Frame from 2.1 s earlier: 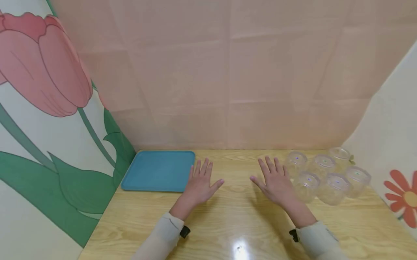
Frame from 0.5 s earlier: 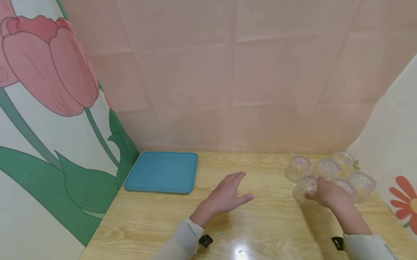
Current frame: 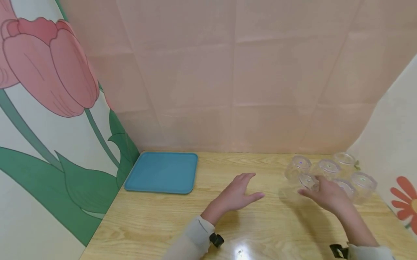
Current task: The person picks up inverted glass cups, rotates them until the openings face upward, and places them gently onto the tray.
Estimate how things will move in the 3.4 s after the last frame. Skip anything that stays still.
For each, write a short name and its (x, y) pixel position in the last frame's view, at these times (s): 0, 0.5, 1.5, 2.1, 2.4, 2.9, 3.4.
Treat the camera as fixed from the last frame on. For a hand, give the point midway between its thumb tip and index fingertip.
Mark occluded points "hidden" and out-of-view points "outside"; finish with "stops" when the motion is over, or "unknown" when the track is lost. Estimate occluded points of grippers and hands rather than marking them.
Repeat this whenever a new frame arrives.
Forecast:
clear glass cup: (302, 186) (290, 180) (261, 175) (255, 174) (245, 174) (217, 173) (193, 171)
left hand: (267, 183) (270, 179) (261, 175) (255, 175) (248, 174) (222, 171) (199, 169)
right hand: (317, 182) (308, 181) (277, 181) (272, 179) (276, 178) (294, 184) (328, 180)

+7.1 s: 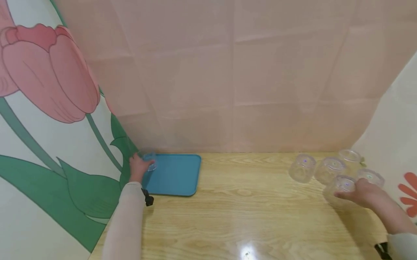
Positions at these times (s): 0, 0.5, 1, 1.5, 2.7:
clear glass cup: (339, 191) (339, 191) (337, 192) (333, 184) hidden
left hand: (152, 157) (150, 155) (153, 151) (165, 153) unknown
right hand: (356, 192) (356, 191) (355, 188) (350, 182) unknown

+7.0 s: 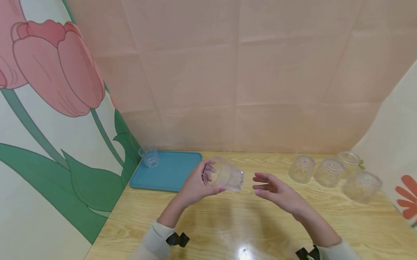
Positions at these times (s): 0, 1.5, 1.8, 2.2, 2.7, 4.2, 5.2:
clear glass cup: (224, 175) (185, 172) (182, 168) (176, 161) (174, 158) (169, 156) (168, 157)
left hand: (228, 175) (192, 171) (187, 166) (181, 159) (180, 154) (174, 155) (173, 154)
right hand: (264, 184) (309, 173) (315, 171) (319, 167) (317, 166) (314, 175) (313, 175)

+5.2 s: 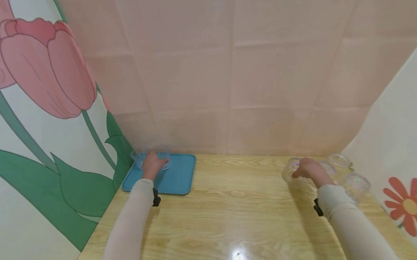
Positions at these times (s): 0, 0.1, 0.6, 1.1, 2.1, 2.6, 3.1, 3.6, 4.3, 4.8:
clear glass cup: (293, 170) (292, 170) (293, 171) (294, 168) (294, 164) (292, 165) (286, 168) (277, 171) (263, 178) (256, 183)
left hand: (167, 156) (167, 156) (167, 155) (167, 154) (176, 157) (184, 159) (189, 162) (199, 168) (211, 173) (220, 177)

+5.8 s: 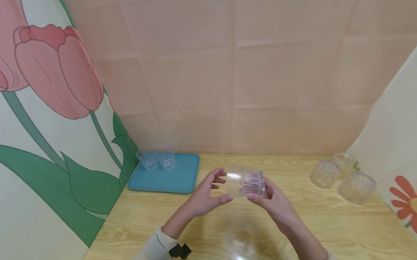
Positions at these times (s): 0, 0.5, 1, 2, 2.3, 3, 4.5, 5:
clear glass cup: (246, 183) (241, 184) (238, 184) (236, 184) (233, 182) (220, 178) (194, 164) (190, 159)
left hand: (236, 181) (237, 182) (239, 184) (235, 183) (233, 182) (222, 179) (200, 163) (195, 157)
right hand: (258, 186) (253, 188) (250, 188) (250, 187) (256, 187) (266, 187) (293, 174) (303, 170)

